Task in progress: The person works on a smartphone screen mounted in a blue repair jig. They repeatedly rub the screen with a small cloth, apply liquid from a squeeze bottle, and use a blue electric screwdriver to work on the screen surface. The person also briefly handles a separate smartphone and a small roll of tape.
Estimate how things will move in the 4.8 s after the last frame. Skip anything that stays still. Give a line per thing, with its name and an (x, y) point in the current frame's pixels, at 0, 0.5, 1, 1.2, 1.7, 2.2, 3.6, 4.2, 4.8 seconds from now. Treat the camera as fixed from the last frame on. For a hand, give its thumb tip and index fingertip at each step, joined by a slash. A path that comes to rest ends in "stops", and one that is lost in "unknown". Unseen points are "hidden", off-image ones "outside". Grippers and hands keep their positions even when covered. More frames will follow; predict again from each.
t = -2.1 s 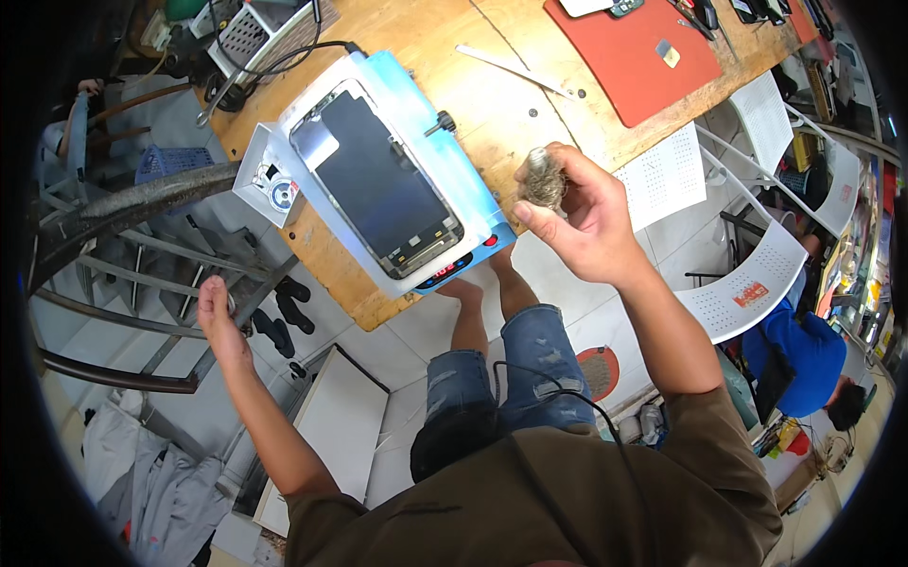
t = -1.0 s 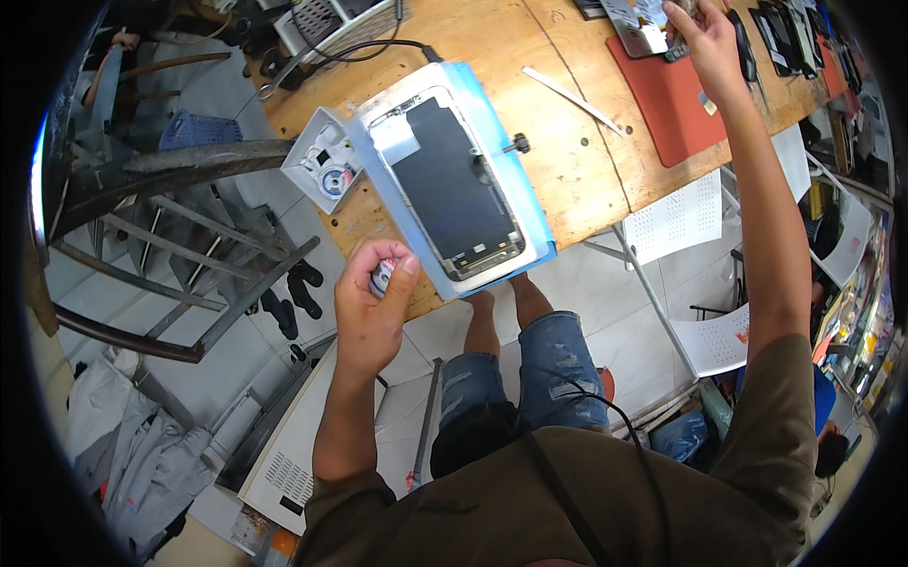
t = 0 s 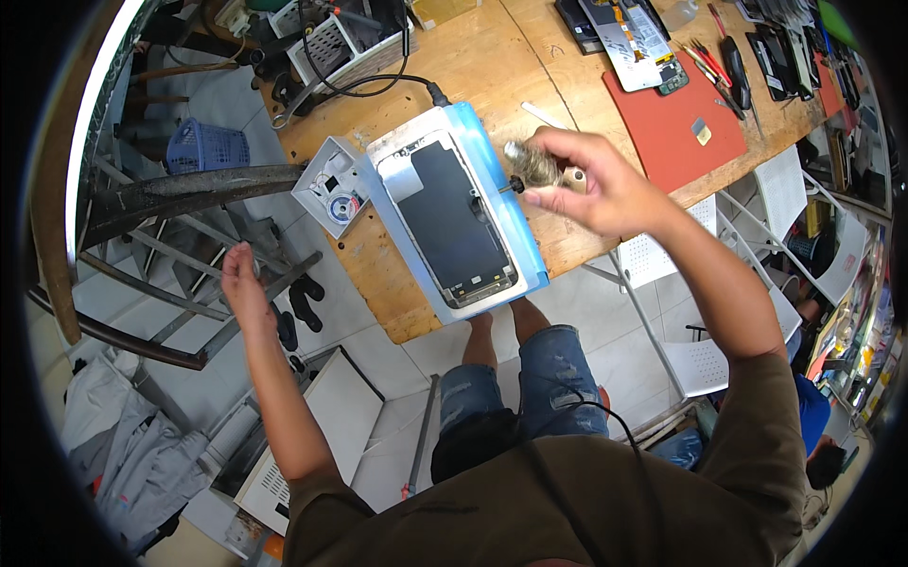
wire-wrapped metal handle: (536, 164) (578, 69) outside (543, 65) (718, 192) (577, 205) (682, 238) (657, 237) (719, 292)
small blue-and-white spool: (289, 263) (272, 256) (366, 263) (257, 251) (387, 299) (332, 393) (342, 357) (345, 372) (397, 314)
left hand: (245, 245)/(247, 245) (285, 233)/(287, 229) (392, 245)/(393, 247) (267, 226)/(269, 226) (403, 284)/(403, 279) (320, 377)/(320, 372) (352, 340)/(355, 338) (334, 350)/(336, 347) (418, 299)/(417, 294)
right hand: (530, 201)/(519, 168) (563, 94)/(559, 68) outside (531, 93)/(530, 72) (703, 191)/(705, 185) (549, 222)/(557, 194) (663, 240)/(668, 226) (634, 249)/(642, 228) (707, 289)/(710, 280)

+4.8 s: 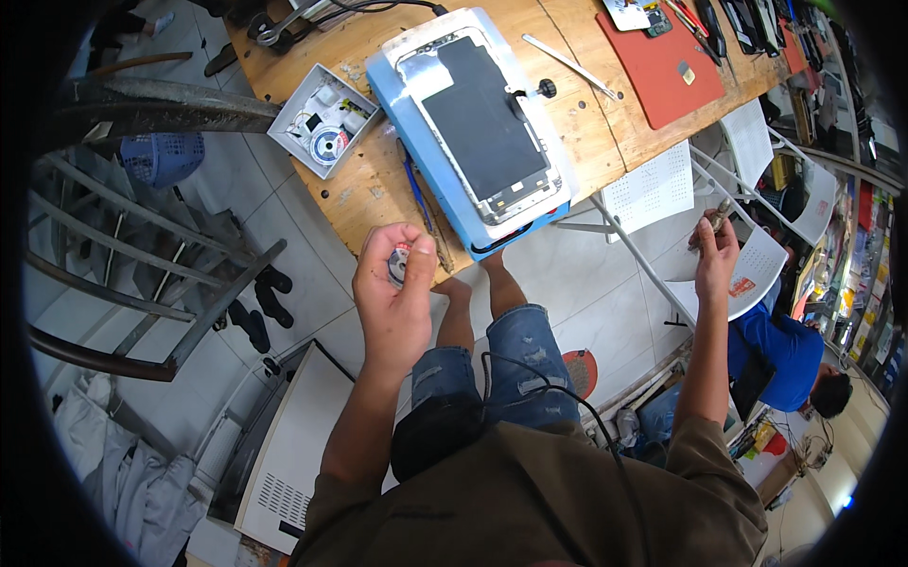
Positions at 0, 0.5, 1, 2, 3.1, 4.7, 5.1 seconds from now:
wire-wrapped metal handle: (714, 223) (653, 222) (641, 149) (599, 14) outside (713, 171) (620, 133)
small blue-and-white spool: (400, 264) (269, 302) (262, 295) hidden (278, 189) (398, 290) (320, 380)
left hand: (425, 241)/(421, 237) (280, 278)/(284, 280) (247, 267)/(252, 267) (260, 211)/(260, 207) (298, 161)/(299, 161) (409, 273)/(411, 265) (303, 359)/(306, 354)
right hand: (702, 220)/(702, 213) (636, 224)/(641, 210) (616, 164)/(623, 136) (587, 29)/(587, 15) outside (697, 169)/(696, 162) (602, 149)/(602, 127)

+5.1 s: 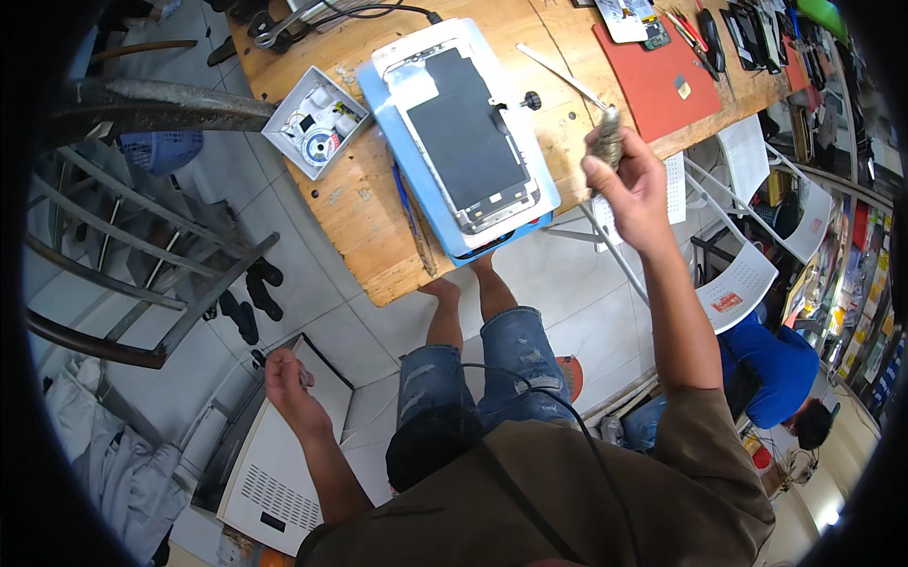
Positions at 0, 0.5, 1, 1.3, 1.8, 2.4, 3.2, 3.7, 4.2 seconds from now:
wire-wrapped metal handle: (607, 145) (693, 155) (602, 181) (697, 137) (567, 82) (529, 35) (496, 38) (566, 47) (620, 61)
small blue-and-white spool: (305, 376) (350, 309) (294, 370) (355, 300) (213, 260) (204, 244) (193, 245) (303, 176) (255, 235)
left hand: (289, 354)/(292, 350) (362, 291)/(364, 286) (280, 349)/(282, 346) (364, 281)/(361, 278) (204, 233)/(206, 229) (194, 216)/(195, 214) (182, 221)/(185, 220) (318, 154)/(318, 154) (240, 210)/(242, 207)
right hand: (588, 160)/(590, 138) (677, 156)/(676, 149) (586, 200)/(588, 168) (678, 143)/(677, 135) (555, 101)/(554, 74) (523, 52)/(519, 32) (493, 59)/(482, 34) outside (601, 71)/(598, 58)

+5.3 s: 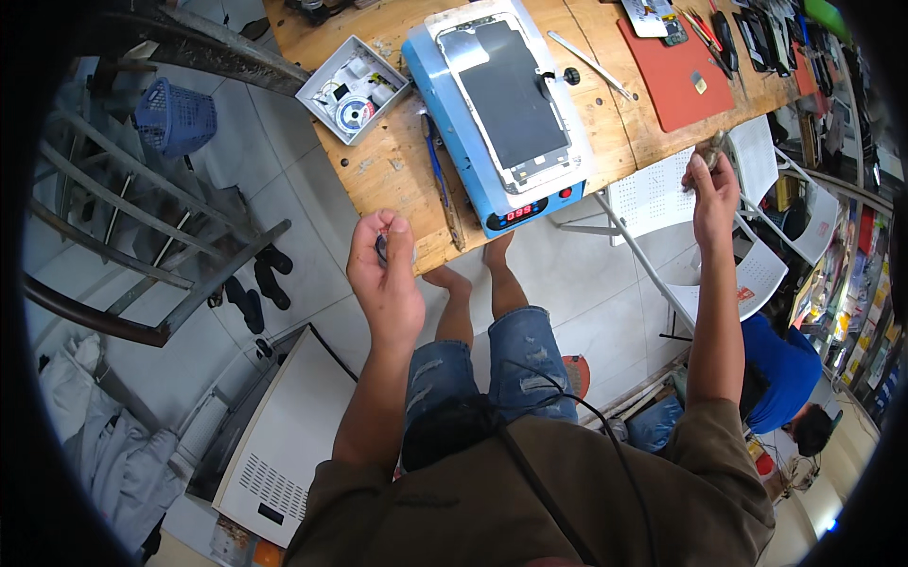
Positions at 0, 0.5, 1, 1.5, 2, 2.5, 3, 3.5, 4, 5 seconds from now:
wire-wrapped metal handle: (708, 156) (658, 134) (656, 82) outside outside outside outside outside outside (617, 84)
small blue-and-white spool: (383, 247) (381, 227) (380, 206) (378, 184) (274, 212) (217, 206) (329, 143) (231, 198) (304, 286) (324, 337)
left hand: (395, 230)/(395, 220) (338, 307)/(340, 306) (311, 304)/(311, 297) (386, 161)/(386, 158) (257, 185)/(259, 183) (207, 179)/(210, 179) (344, 117)/(346, 117) (219, 171)/(221, 169) (287, 253)/(289, 251) (310, 309)/(312, 303)
right hand: (693, 155)/(690, 147) (646, 144)/(645, 126) (640, 98)/(638, 82) outside outside (530, 11)/outside outside outside (579, 2)/outside (602, 96)/(601, 77)

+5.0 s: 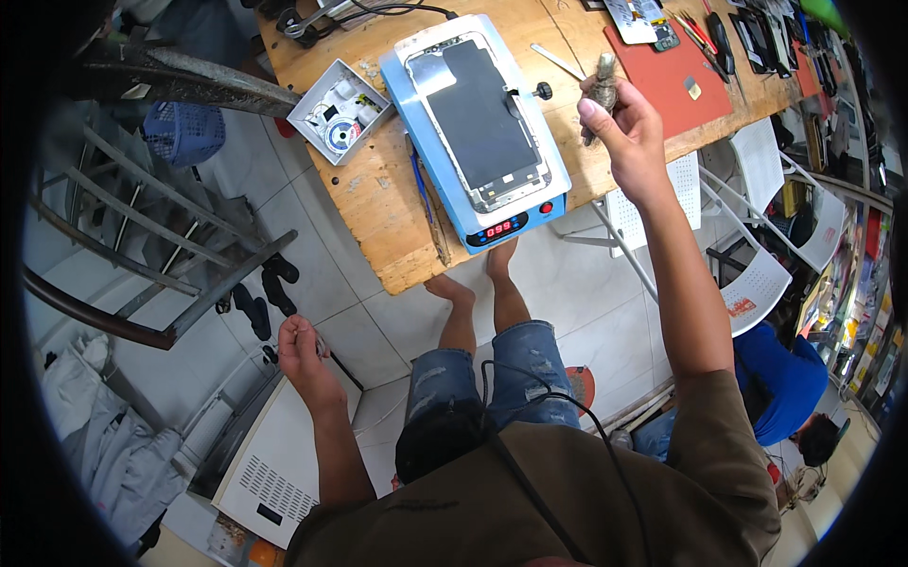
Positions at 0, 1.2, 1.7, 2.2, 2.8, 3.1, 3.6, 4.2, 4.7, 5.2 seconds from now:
wire-wrapped metal handle: (600, 94) (704, 133) (641, 150) (617, 224) (636, 282) (601, 263) (621, 266) (685, 145) (652, 63) outside
small blue-and-white spool: (321, 346) (371, 292) (336, 350) (297, 338) (319, 311) (306, 346) (293, 330) (323, 300) (277, 221) (328, 189)
left hand: (307, 319)/(310, 314) (382, 278)/(383, 274) (324, 326)/(325, 324) (284, 310)/(287, 314) (306, 282)/(311, 284) (292, 316)/(297, 319) (300, 312)/(302, 314) (316, 270)/(320, 270) (292, 207)/(291, 204) (333, 173)/(338, 177)
right hand: (584, 107)/(585, 87) (682, 137)/(681, 128) (625, 166)/(624, 145) (600, 231)/(604, 213) (617, 285)/(623, 267) (580, 269)/(586, 249) (602, 269)/(608, 249) (671, 145)/(675, 127) (630, 70)/(634, 53) outside

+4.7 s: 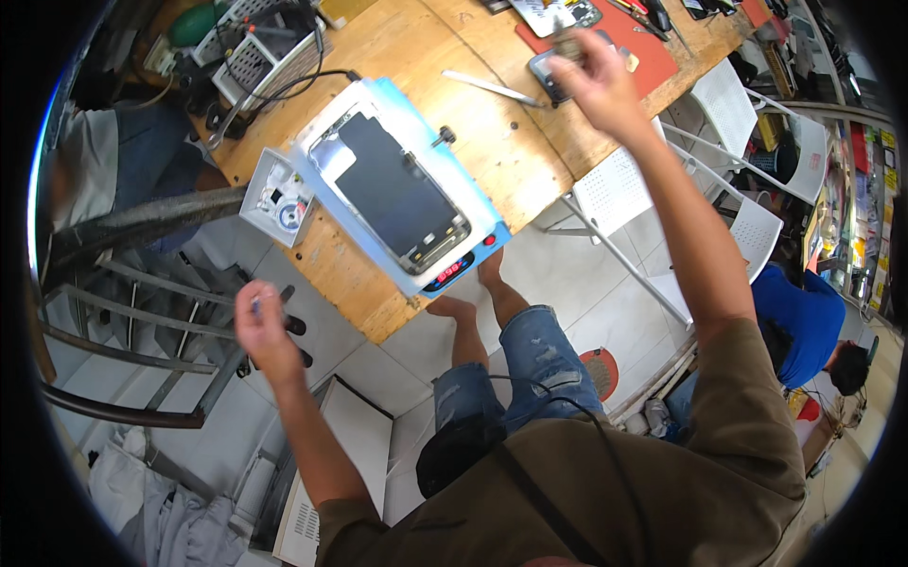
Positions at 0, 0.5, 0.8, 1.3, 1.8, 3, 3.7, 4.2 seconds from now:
wire-wrapped metal handle: (567, 50) outside (421, 61) outside outside (347, 27) outside (374, 447)
small blue-and-white spool: (257, 308) (288, 274) (215, 323) (241, 313) (272, 274) (229, 321) (212, 366) hidden
left hand: (265, 292)/(264, 289) (288, 258)/(294, 259) (199, 302)/(202, 304) (223, 291)/(226, 289) (272, 250)/(275, 250) (214, 303)/(216, 301) (209, 342)/(210, 340) (388, 429)/(385, 432)
right hand: (544, 66)/(547, 45) outside (418, 79)/(412, 54) (409, 6)/outside outside (349, 50)/(345, 27) outside (444, 478)/(412, 453)

